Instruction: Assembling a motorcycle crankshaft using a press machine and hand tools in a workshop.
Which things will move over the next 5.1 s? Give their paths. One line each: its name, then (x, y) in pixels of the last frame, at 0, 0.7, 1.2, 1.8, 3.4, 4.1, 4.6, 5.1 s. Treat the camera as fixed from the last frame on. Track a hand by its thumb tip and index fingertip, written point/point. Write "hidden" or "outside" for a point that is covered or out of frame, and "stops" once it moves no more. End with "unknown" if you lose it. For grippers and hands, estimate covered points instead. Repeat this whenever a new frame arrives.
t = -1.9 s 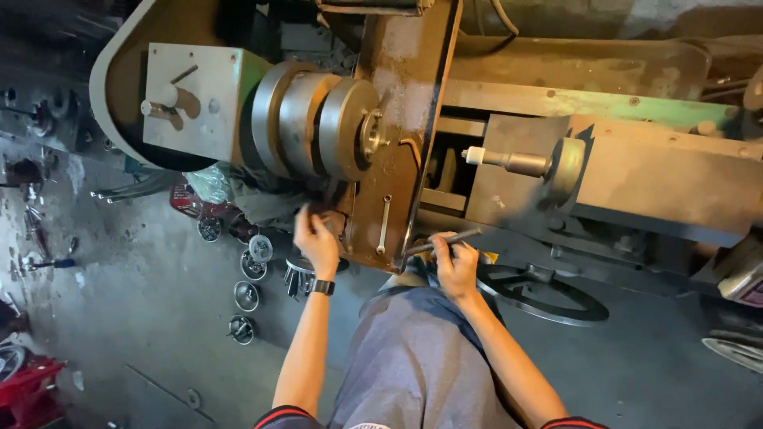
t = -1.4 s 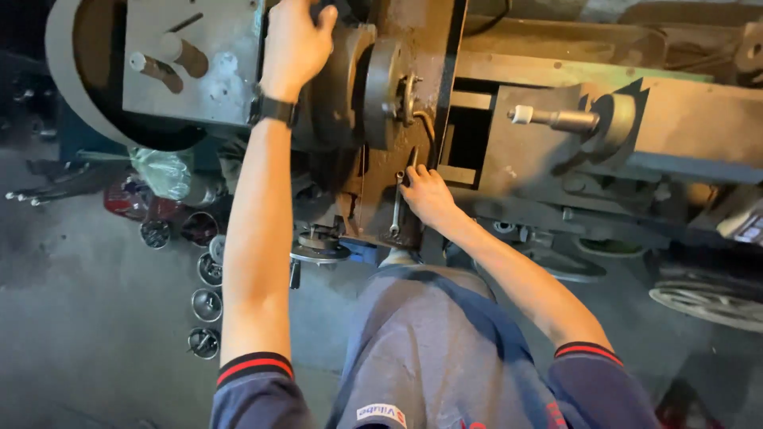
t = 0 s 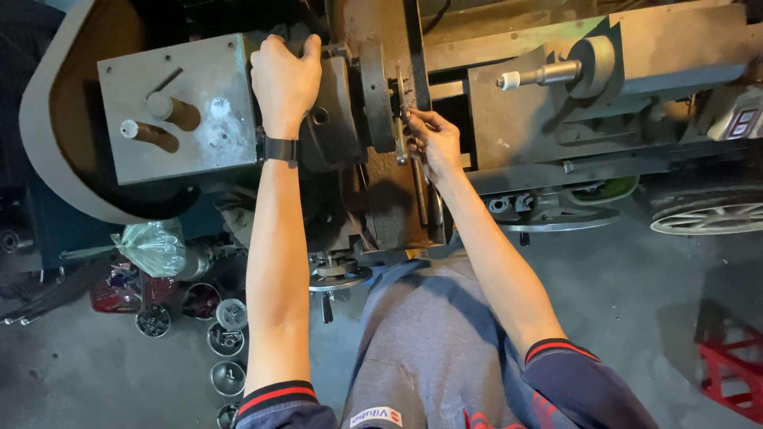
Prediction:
small silver wrench: (399, 122) (408, 101) (408, 106) (407, 100) (437, 186) stops
olive-brown rag: (236, 214) (236, 214) (236, 214) (236, 214) (240, 302) (322, 314) (268, 273) (280, 251)
left hand: (312, 38)/(288, 46) (307, 92)/(275, 73) (312, 115)/(278, 98) (318, 111)/(283, 87) (264, 289)/(261, 294) (286, 312)/(264, 294) (218, 269)/(210, 265) (287, 213)/(261, 210)
right hand: (413, 119)/(410, 115) (414, 119)/(413, 107) (416, 117)/(415, 113) (415, 119)/(412, 107) (270, 320)/(281, 320) (292, 299)/(291, 284) (287, 261)/(300, 262) (415, 211)/(408, 199)

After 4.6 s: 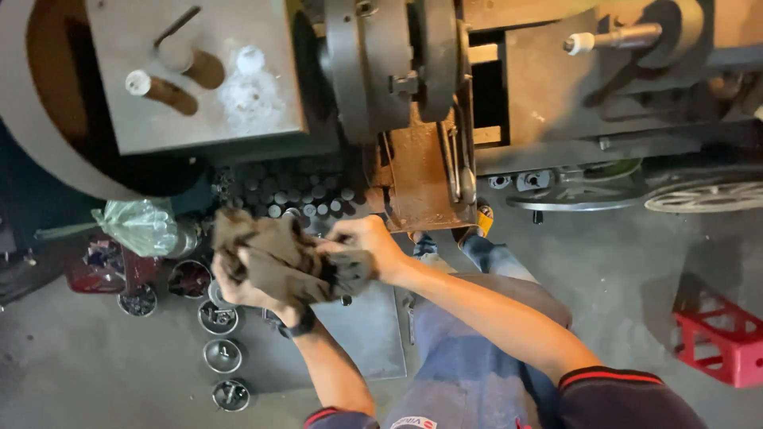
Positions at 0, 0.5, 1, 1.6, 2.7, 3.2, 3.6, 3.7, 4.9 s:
olive-brown rag: (284, 259) (297, 233) (308, 211) (308, 211) hidden hidden hidden hidden hidden
worn sandpaper strip: hidden hidden hidden (675, 229) (338, 346) (92, 333) hidden hidden hidden
left hand: (235, 256)/(226, 252) (306, 192)/(276, 188) (476, 288)/(459, 276) (655, 282)/(660, 275) (344, 354)/(345, 349) (109, 344)/(115, 339) (244, 328)/(254, 324) (291, 341)/(299, 335) (484, 277)/(470, 277)
right hand: (319, 248)/(331, 249) (460, 193)/(453, 180) (711, 100)/(710, 100) (686, 241)/(677, 245) (382, 346)/(389, 340) unknown

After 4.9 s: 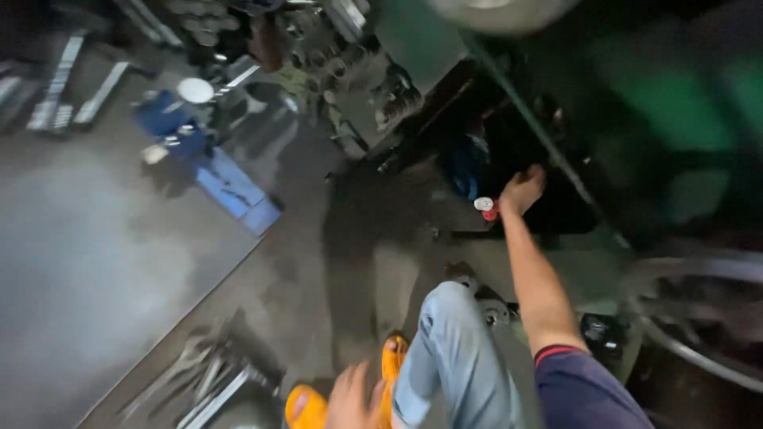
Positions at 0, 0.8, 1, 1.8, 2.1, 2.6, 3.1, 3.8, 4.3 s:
brown sandpaper roll: hidden hidden hidden (268, 348) (267, 353) (277, 338) (268, 314) (274, 405) (340, 358)
fresh sandpaper strip: hidden hidden hidden hidden hidden hidden hidden (328, 262) (279, 319)
right hand: (522, 172)/(532, 169) (548, 151)/(559, 150) (566, 160)/(574, 156) (340, 360)/(345, 324) (285, 350)/(289, 325) (295, 296)/(292, 298) (309, 291)/(305, 286) (338, 278)/(336, 277) (380, 401)/(373, 312)

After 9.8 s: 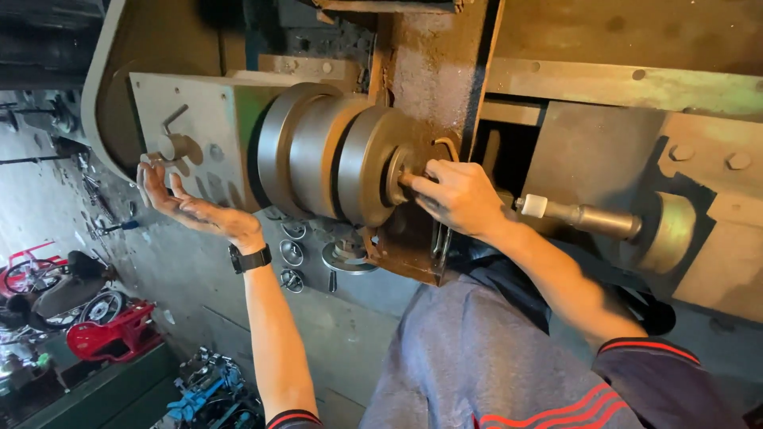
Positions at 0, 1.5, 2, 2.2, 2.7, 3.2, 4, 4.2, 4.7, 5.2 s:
left hand: (182, 207)/(152, 177) (185, 195)/(158, 165) stops
right hand: (419, 190)/(416, 184) (415, 204)/(391, 177) (417, 205)/(394, 179) (415, 205)/(393, 183) (409, 204)/(388, 192) (410, 205)/(388, 191) (411, 207)/(385, 185) (408, 210)/(387, 198) (405, 211)/(386, 198) (410, 213)/(391, 187)

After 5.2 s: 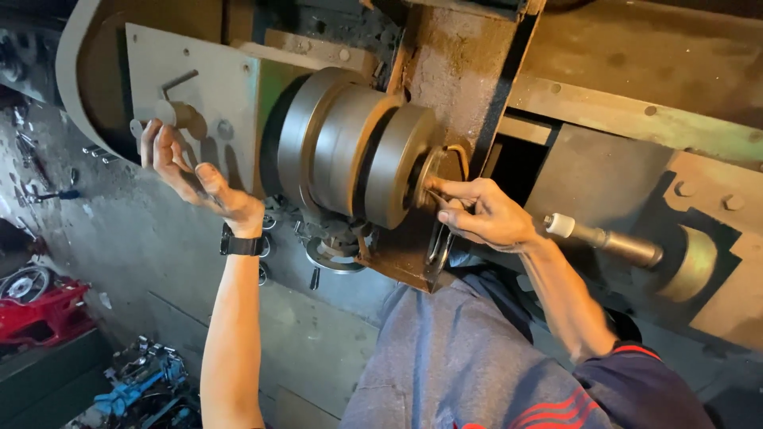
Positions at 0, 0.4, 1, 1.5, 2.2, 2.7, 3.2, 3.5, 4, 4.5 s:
right hand: (438, 216)/(417, 187) (439, 214)/(417, 189) (441, 215)/(416, 185) (442, 218)/(417, 192) (441, 218)/(416, 190) (435, 216)/(415, 196) (438, 218)/(415, 188) (438, 218)/(417, 197) (439, 217)/(429, 213) (438, 216)/(449, 219)

